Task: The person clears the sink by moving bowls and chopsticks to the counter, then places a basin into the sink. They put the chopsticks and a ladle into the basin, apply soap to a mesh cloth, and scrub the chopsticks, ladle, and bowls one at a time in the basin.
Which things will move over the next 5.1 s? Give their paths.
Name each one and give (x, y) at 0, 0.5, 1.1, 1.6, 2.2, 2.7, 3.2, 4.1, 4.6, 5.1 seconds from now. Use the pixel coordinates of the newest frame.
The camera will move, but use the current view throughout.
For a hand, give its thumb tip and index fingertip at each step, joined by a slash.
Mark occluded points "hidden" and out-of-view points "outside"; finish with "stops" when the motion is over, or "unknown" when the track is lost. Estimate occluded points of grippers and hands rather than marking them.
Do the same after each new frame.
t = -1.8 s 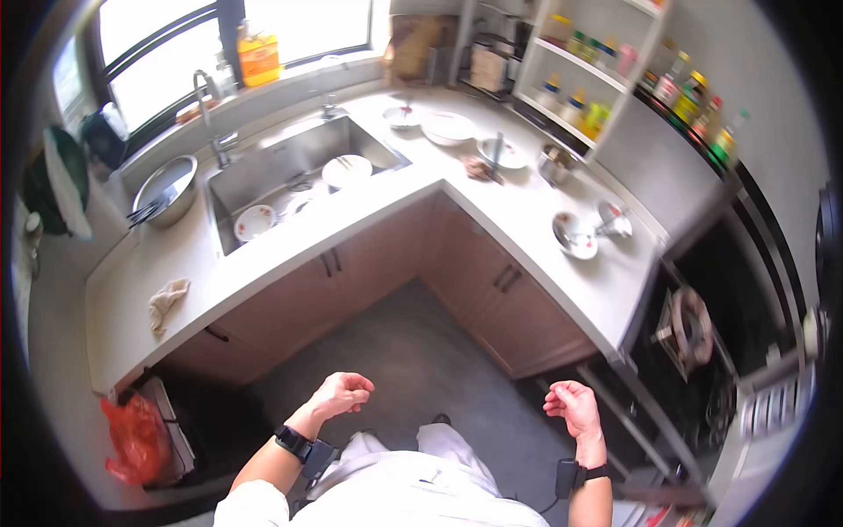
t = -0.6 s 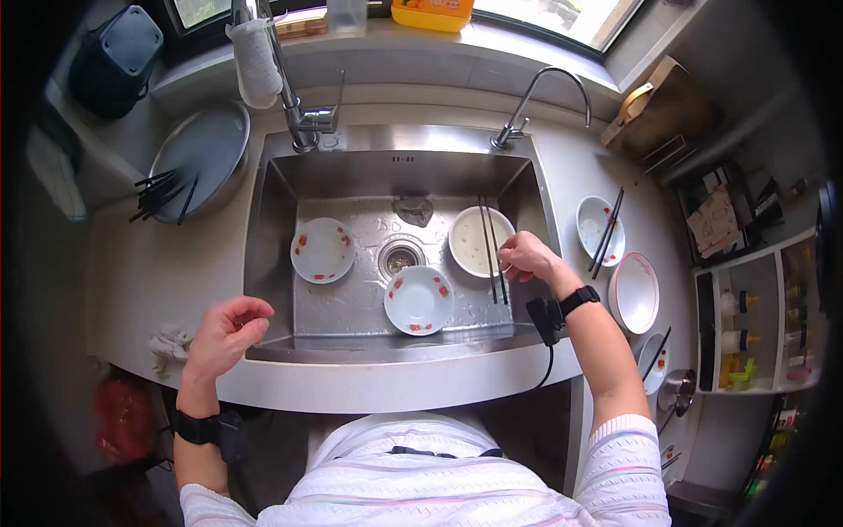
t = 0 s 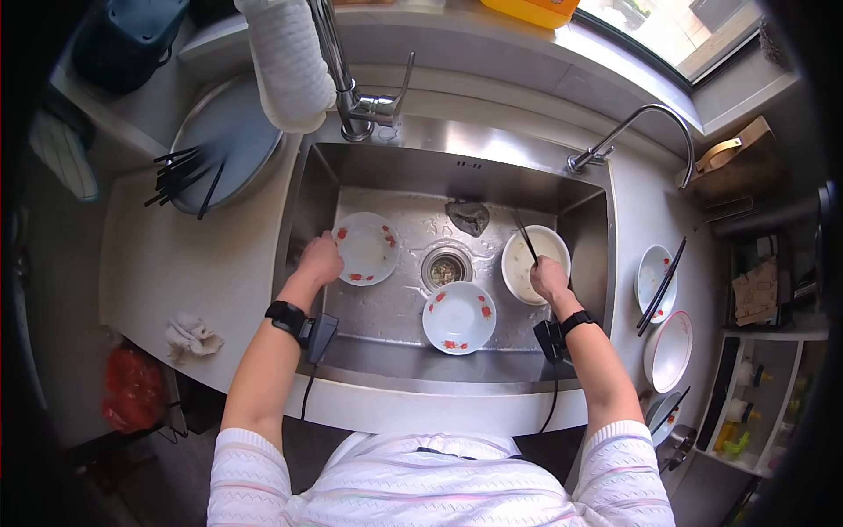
white bowl with red flowers: (458, 318) (456, 317) (525, 272) (635, 210) (643, 195) stops
white bowl with red flowers: (364, 248) (377, 243) (397, 246) (453, 270) (479, 284) (530, 312) (637, 320) (659, 283) stops
bunch of black chopsticks: (532, 250) (476, 283) (564, 245) (646, 255) (675, 285) (711, 371) (677, 430) (643, 521) (664, 514) (554, 357)
left hand: (334, 256)/(332, 242) (353, 264)/(356, 254) (361, 242)/(367, 230) (412, 272)/(422, 263) (436, 288)/(447, 279) (489, 311)/(503, 301) (612, 330)/(619, 318) (650, 277)/(639, 261) (483, 294)/(477, 278) (435, 376)/(438, 360)
right hand: (537, 268)/(537, 267) (486, 309)/(488, 310) (559, 282)/(557, 282) (640, 238)/(637, 238) (668, 276)/(684, 282) (694, 385)/(690, 384) (671, 434)/(671, 434) (638, 520)/(633, 526) (655, 511)/(654, 511) (540, 397)/(540, 392)

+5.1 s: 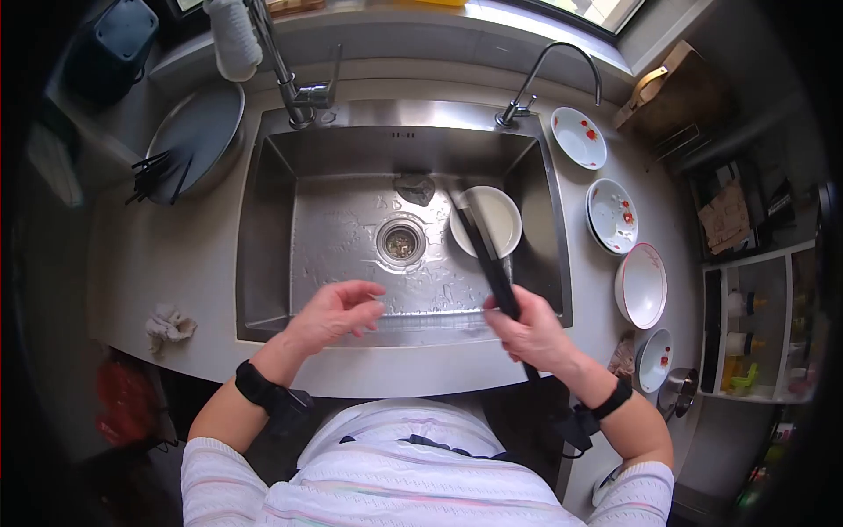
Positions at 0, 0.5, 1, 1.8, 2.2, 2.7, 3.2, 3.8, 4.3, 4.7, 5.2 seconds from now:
plain white bowl: (486, 221) (481, 220) (497, 226) (479, 212) (618, 202) (650, 285) (642, 285) stops
bunch of black chopsticks: (495, 274) (233, 267) (154, 223) (169, 165) (157, 162) (161, 172) stops
gray dishrag: (414, 188) (414, 188) (414, 188) (414, 188) (414, 188) (414, 188) (414, 188) (413, 198) (413, 205) (457, 130) (462, 128)
crumpled white rag: (169, 325) (169, 325) (169, 325) (169, 325) (169, 325) (169, 325) (171, 324) (133, 302) stops
left hand: (379, 306)/(384, 296) (230, 243)/(236, 262) (163, 231)/(161, 212) (181, 157)/(193, 136) (193, 140)/(193, 126) (177, 157)/(176, 132) (170, 325)/(169, 311) (157, 216)/(163, 212) (159, 207)/(163, 198) (158, 198)/(168, 191) (177, 200)/(175, 201)
right hand: (487, 314)/(488, 313) (467, 246)/(475, 256) (502, 250)/(498, 252) (513, 212)/(519, 207) (634, 245)/(630, 246) (654, 319)/(651, 321) (666, 296)/(662, 307) (296, 171)/(304, 177) (412, 205)/(415, 198) (454, 107)/(479, 110) (221, 136)/(250, 146)

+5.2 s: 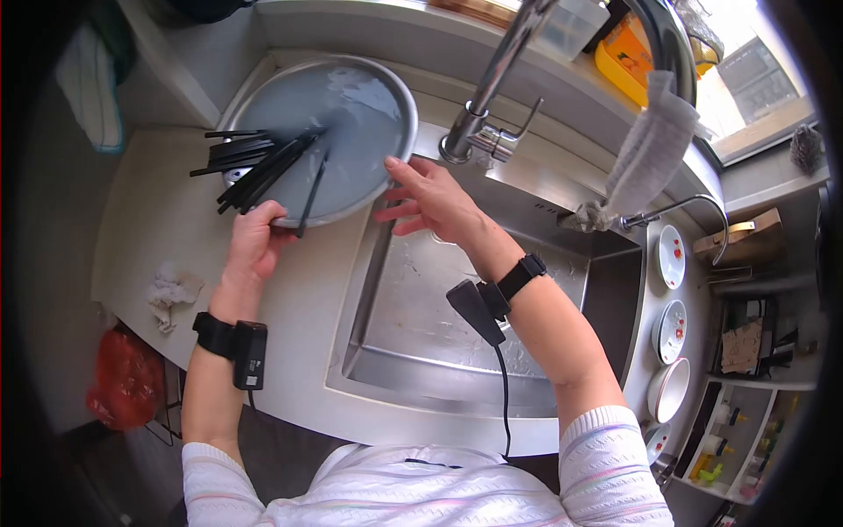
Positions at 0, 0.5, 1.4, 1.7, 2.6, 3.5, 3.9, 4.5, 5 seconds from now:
bunch of black chopsticks: (263, 169) (263, 169) (263, 169) (263, 169) (479, 331) (518, 309) (499, 288) (471, 264) (460, 254)
round metal basin: (320, 141) (346, 191) (490, 306) (480, 304) (475, 299) stops
metal ladle: hidden hidden hidden hidden hidden (496, 263) (448, 165) (402, 231) (464, 258)
left hand: (281, 207)/(280, 210) (319, 282)/(325, 273) (420, 308)/(415, 298) (416, 312)/(413, 304) (479, 343)/(468, 322) (499, 274)/(498, 274) (436, 175)/(441, 168) (385, 242)/(391, 234) (447, 242)/(461, 241)
right hand: (390, 160)/(400, 170) (413, 236)/(406, 232) (550, 331)/(543, 319) (533, 322)/(525, 311) (464, 297)/(468, 296) (495, 317)/(492, 303) (478, 298)/(477, 290) (457, 282)/(458, 271) (499, 335)/(488, 307)

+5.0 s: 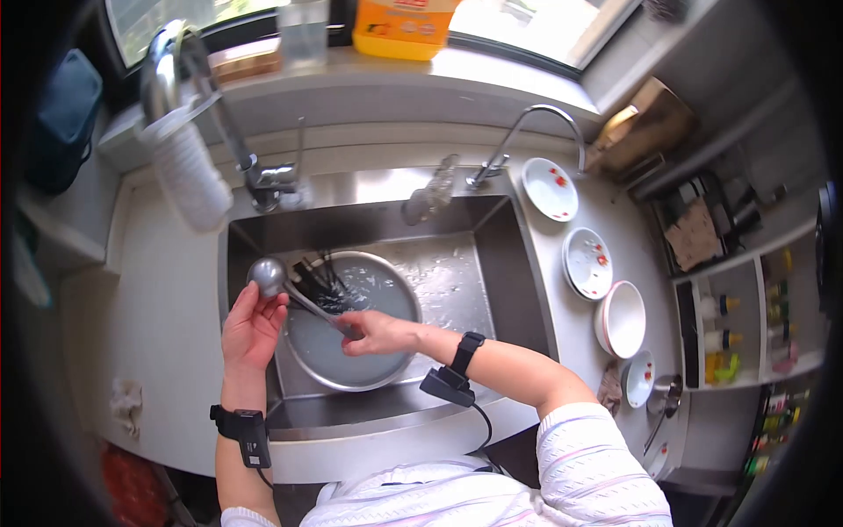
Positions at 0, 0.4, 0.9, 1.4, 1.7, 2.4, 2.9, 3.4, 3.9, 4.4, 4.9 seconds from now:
metal ladle: (290, 291) (545, 259) (599, 276) stops
yellow dish soap jug: (403, 24) (403, 24) (403, 24) (403, 24) outside (601, 235) (560, 210) (578, 202) stops
silver mesh cloth: outside outside outside outside outside (637, 176) (600, 187) (614, 180) (660, 171) (650, 199) (637, 226)
left hand: (250, 286)/(261, 281) (337, 293)/(348, 290) (326, 309)/(331, 306) (319, 324)/(327, 321) (315, 329)/(322, 326) (351, 350)/(356, 348) (382, 356)/(386, 354) (384, 355)/(386, 353) (369, 348)/(368, 342) (327, 328)/(309, 324) (317, 315)/(305, 311)
right hand: (348, 349)/(337, 327) (568, 302)/(555, 311) (619, 309)/(622, 307) outside outside (639, 191)/(636, 179) (604, 201)/(603, 189) (625, 191)/(622, 174) (681, 201)/(680, 189) (637, 290)/(625, 261) (565, 366)/(558, 355)

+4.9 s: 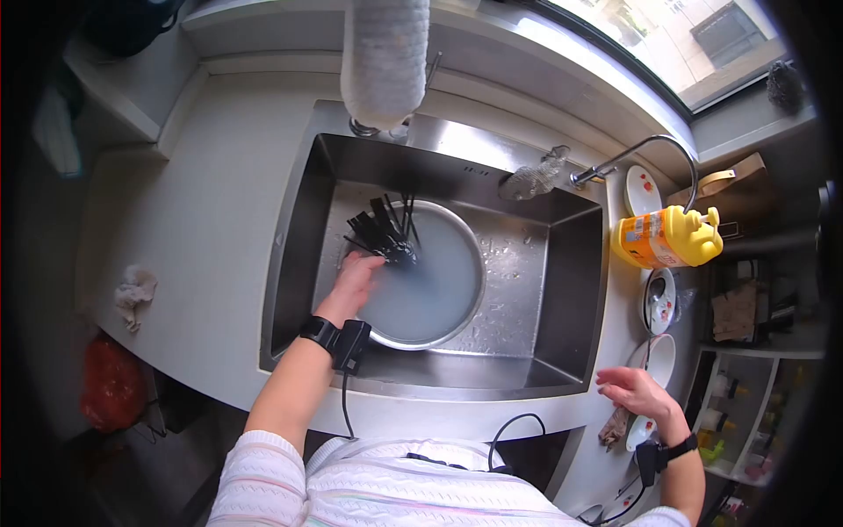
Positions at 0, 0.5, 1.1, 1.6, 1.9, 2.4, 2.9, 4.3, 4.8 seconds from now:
bunch of black chopsticks: (385, 233) (385, 233) (387, 230) (387, 230) (404, 252) (412, 243) (423, 247) (532, 301) (586, 314)
silver mesh cloth: (699, 283) (682, 302) (682, 302) (682, 302) (682, 302) (682, 302) (682, 302) (682, 302) hidden
left hand: (381, 259)/(365, 250) (392, 251)/(385, 249) (348, 219)/(373, 227) (394, 215)/(406, 217) (421, 244)/(420, 237) (415, 256)/(414, 250) (423, 266)/(429, 256) (493, 381)/(490, 362) (563, 385)/(560, 370)
right hand: (608, 390)/(603, 377) (692, 461)/(694, 452) (422, 213)/(425, 225) (394, 243)/(397, 237) (425, 251)/(427, 225) (424, 228)/(425, 230) (419, 236)/(413, 228) (681, 259)/(677, 252) (708, 244)/(706, 235)

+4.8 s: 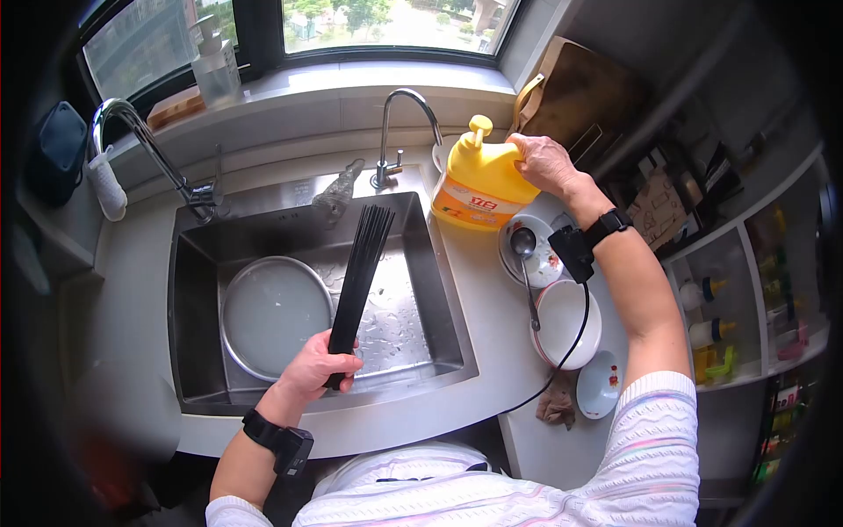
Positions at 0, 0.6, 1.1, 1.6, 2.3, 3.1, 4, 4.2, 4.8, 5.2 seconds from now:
bunch of black chopsticks: (358, 290) (452, 225) (506, 190) (484, 226) (308, 290) (269, 309) (265, 285) (266, 301) (264, 298) (273, 301)
yellow dish soap jug: (483, 182) (515, 205) stops
left hand: (361, 364)/(354, 350) (462, 305)/(452, 290) (541, 236)/(533, 234) (501, 300)/(488, 291) (298, 347)/(288, 327) (257, 366)/(249, 352) (267, 352)/(265, 342) (257, 362)/(257, 351) (267, 361)/(263, 350) (273, 360)/(269, 354)
right hand: (517, 157)/(512, 150) (538, 128)/(533, 123) (496, 112)/(497, 130) (497, 112)/(498, 112) (292, 290)/(300, 293) (266, 287)/(268, 294) (258, 268)/(265, 273) (275, 243)/(281, 248) (263, 283)/(265, 294) (269, 287)/(271, 300)

